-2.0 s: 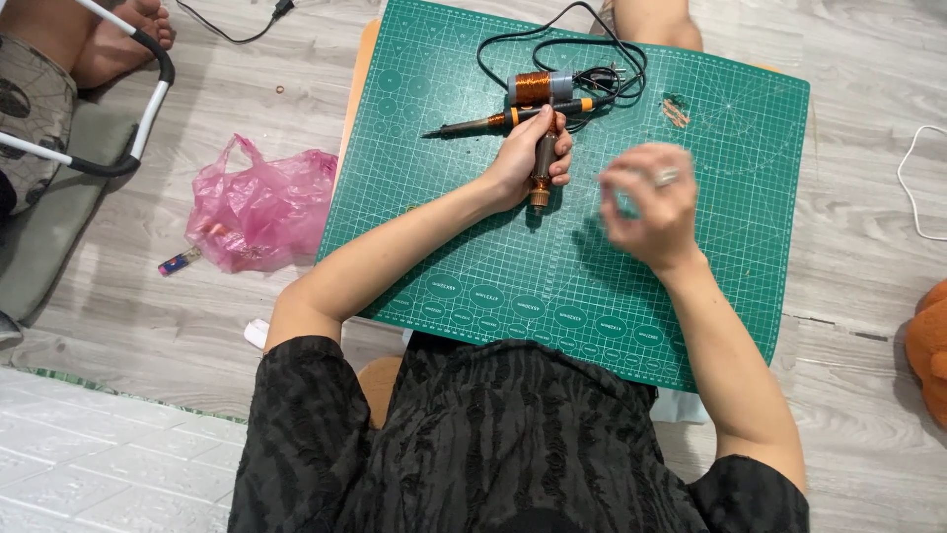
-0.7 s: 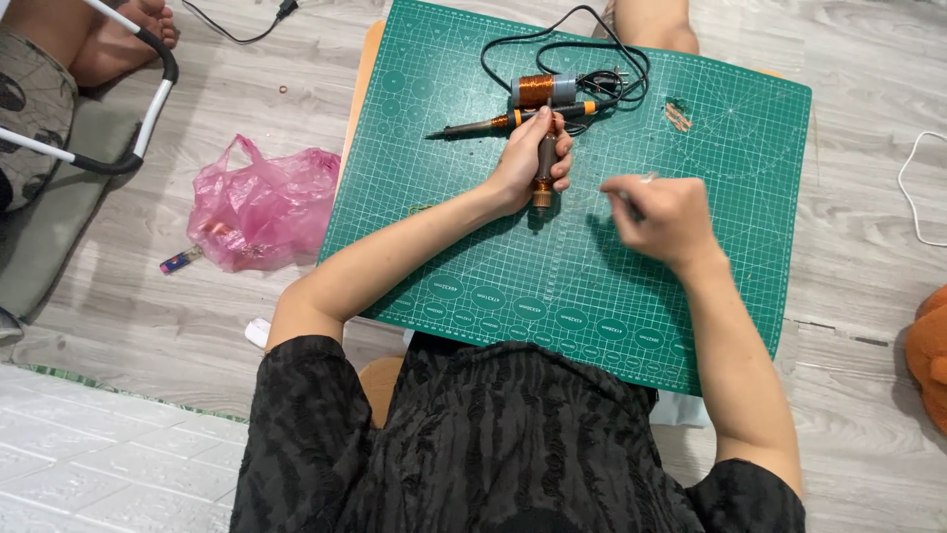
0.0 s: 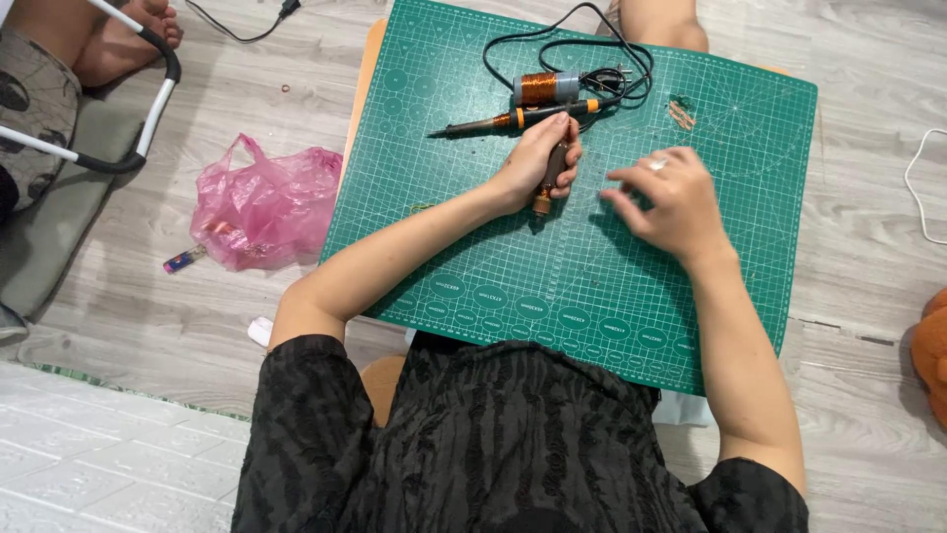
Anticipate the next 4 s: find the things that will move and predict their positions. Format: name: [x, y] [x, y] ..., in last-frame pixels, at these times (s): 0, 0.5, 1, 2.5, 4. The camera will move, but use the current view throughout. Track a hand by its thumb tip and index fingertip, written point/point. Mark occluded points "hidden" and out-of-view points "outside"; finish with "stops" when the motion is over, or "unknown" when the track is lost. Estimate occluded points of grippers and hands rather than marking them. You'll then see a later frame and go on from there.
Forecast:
right hand: [608, 185]/[613, 179] [575, 206]/[572, 204] [551, 224]/[549, 231] [578, 200]/[581, 202] [728, 146]/[750, 186]

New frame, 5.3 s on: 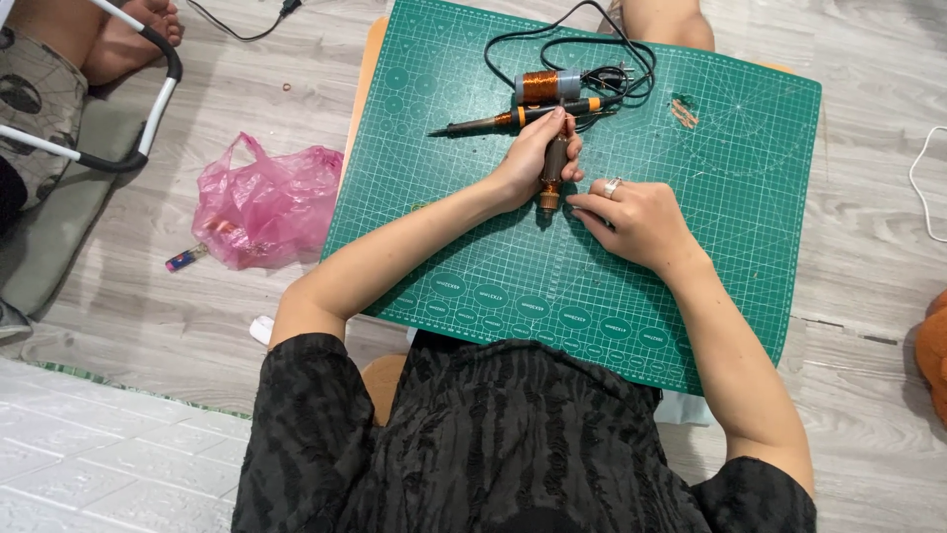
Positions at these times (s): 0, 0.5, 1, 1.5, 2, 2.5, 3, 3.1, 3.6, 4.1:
left hand: [555, 105]/[572, 125] [555, 105]/[571, 124] [553, 104]/[569, 122] [565, 109]/[575, 135] [574, 116]/[581, 141] [568, 111]/[576, 134] [560, 111]/[573, 130] [558, 112]/[572, 130] [554, 107]/[568, 126] [564, 114]/[575, 139]
right hand: [575, 201]/[577, 204] [580, 200]/[579, 201] [563, 219]/[554, 225] [731, 148]/[756, 191] [751, 144]/[766, 165] [703, 155]/[712, 153] [583, 211]/[588, 208] [582, 208]/[589, 208] [550, 236]/[551, 236] [701, 153]/[719, 188]

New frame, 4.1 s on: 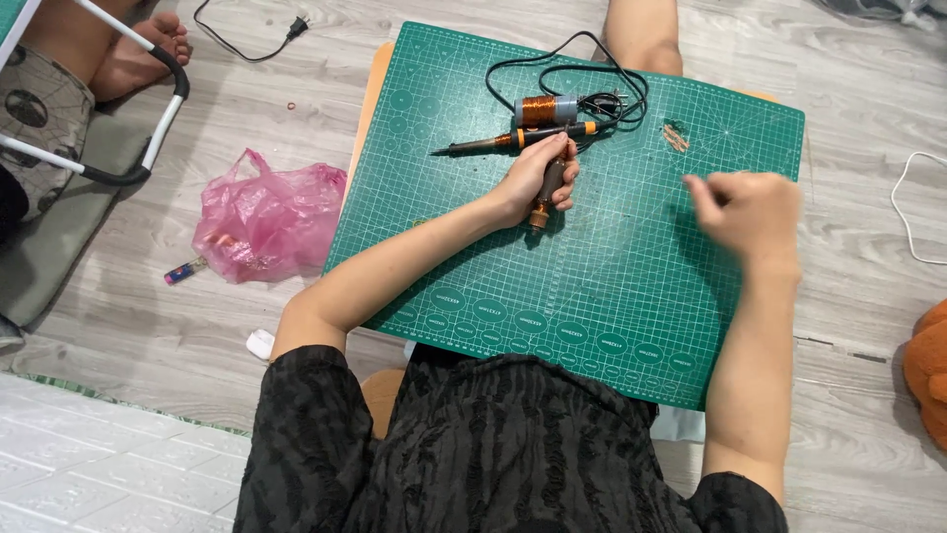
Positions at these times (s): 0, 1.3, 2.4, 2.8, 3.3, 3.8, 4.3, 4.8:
brown-handled screwdriver wrapped with copper wire: [552, 179] [557, 188] [571, 197] [575, 207] [577, 214] stops
left hand: [564, 134]/[574, 158] [583, 152]/[584, 178] [590, 186]/[596, 188] [601, 202]/[610, 207] [601, 215]/[617, 213] [601, 223]/[618, 219] [598, 229]/[620, 171] [601, 226]/[603, 214]
right hand: [693, 174]/[711, 207] [795, 143]/[776, 156] [603, 218]/[597, 221] [615, 217]/[606, 218] [619, 199]/[616, 195] [619, 200]/[618, 196] [611, 196]/[612, 198] [613, 193]/[619, 200]

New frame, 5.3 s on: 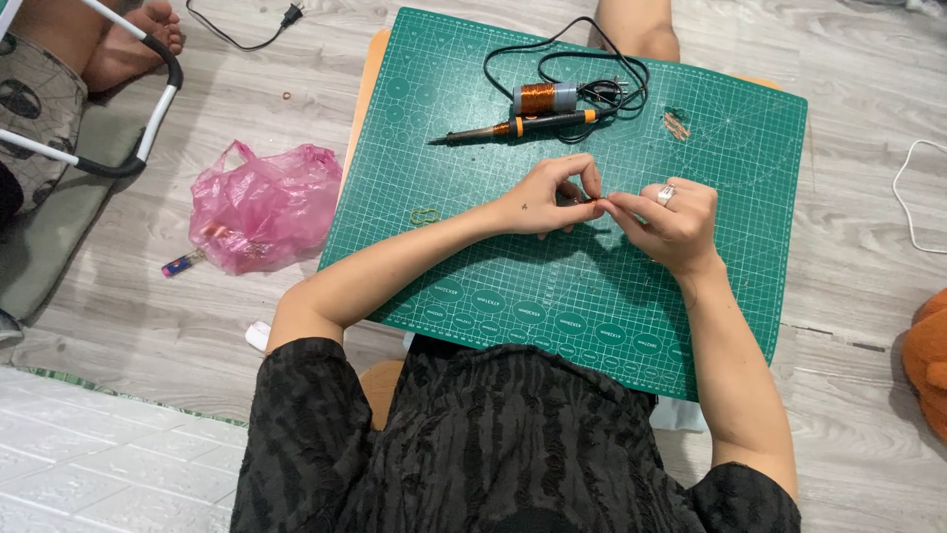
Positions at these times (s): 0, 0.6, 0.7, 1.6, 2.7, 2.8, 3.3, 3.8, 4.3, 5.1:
brown-handled screwdriver wrapped with copper wire: [574, 200] [580, 210] [580, 210] [577, 222] [576, 209] [575, 209] [578, 210] [583, 233] [581, 232] [584, 207]
left hand: [602, 203]/[594, 196] [595, 192]/[590, 198] [597, 195]/[592, 199] [596, 218]/[598, 218] [573, 189]/[587, 192] [576, 187]/[588, 191] [577, 197]/[590, 194] [594, 245]/[599, 231] [586, 235]/[594, 229] [590, 221]/[604, 186]
right hand: [608, 192]/[612, 200] [612, 216]/[605, 224] [612, 217]/[605, 226] [614, 189]/[609, 190] [619, 200]/[608, 211] [621, 204]/[602, 213] [626, 209]/[605, 214] [624, 193]/[626, 195] [621, 189]/[631, 198] [617, 189]/[630, 199]

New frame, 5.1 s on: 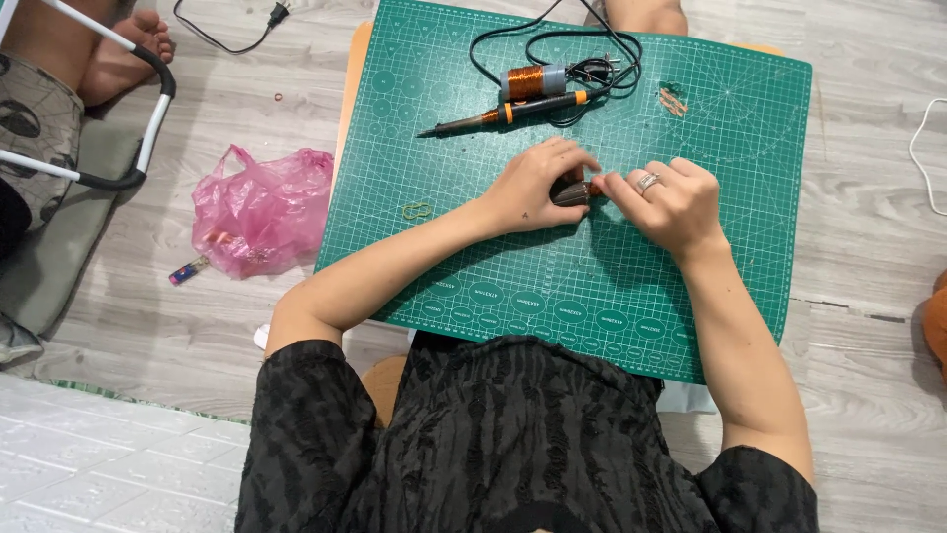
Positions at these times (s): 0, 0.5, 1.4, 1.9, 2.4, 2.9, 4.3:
brown-handled screwdriver wrapped with copper wire: [574, 194] [575, 179] [581, 189] [584, 202] [583, 200] [586, 202] [577, 169]
left hand: [581, 208]/[594, 172] [591, 188]/[590, 166] [594, 199]/[601, 180] [599, 214]/[604, 194] [598, 214]/[601, 190] [598, 215]/[609, 188] [594, 178]/[592, 157]
right hand: [605, 173]/[620, 183] [603, 172]/[620, 189] [621, 175]/[614, 172] [619, 164]/[627, 171] [617, 164]/[629, 175] [620, 166]/[633, 175] [633, 167]/[611, 182]

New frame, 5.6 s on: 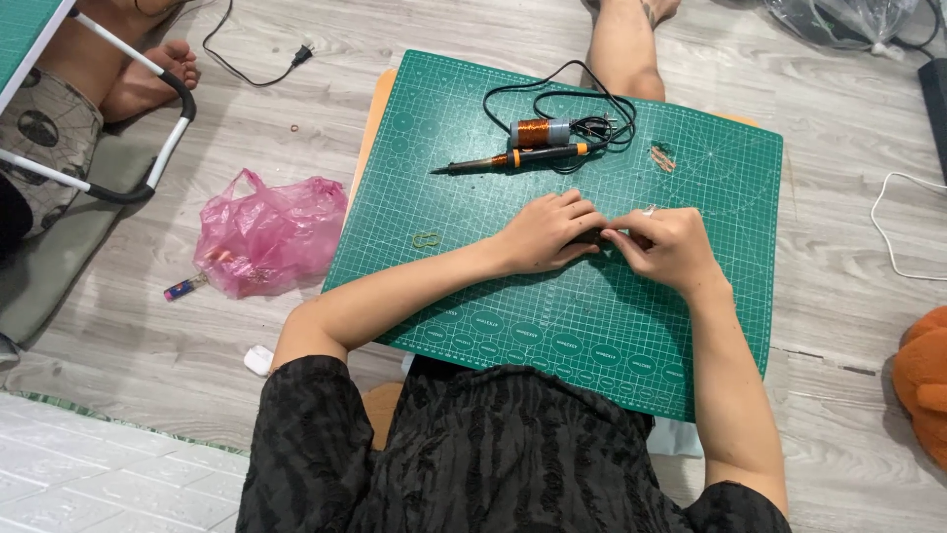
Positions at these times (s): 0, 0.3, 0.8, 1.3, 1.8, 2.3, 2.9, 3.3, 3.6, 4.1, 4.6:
brown-handled screwdriver wrapped with copper wire: [586, 234] [585, 224] [583, 216] [588, 230] [585, 239] [582, 224] [587, 215] [587, 234] [587, 242] [587, 241] [585, 227]
left hand: [598, 245]/[603, 223] [597, 233]/[596, 215] [598, 222]/[598, 206] [601, 245]/[612, 221] [598, 259]/[609, 223] [598, 236]/[607, 215] [599, 225]/[609, 205] [600, 247]/[611, 234] [599, 257]/[610, 243] [597, 261]/[616, 226] [599, 239]/[608, 220]
right hand: [611, 225]/[609, 228] [620, 223]/[615, 227] [621, 228]/[611, 231] [628, 219]/[617, 219] [623, 217]/[630, 219] [615, 219]/[623, 221] [626, 228]/[609, 219] [618, 220]/[623, 220] [615, 220]/[631, 220] [618, 214]/[634, 215] [619, 207]/[642, 214]

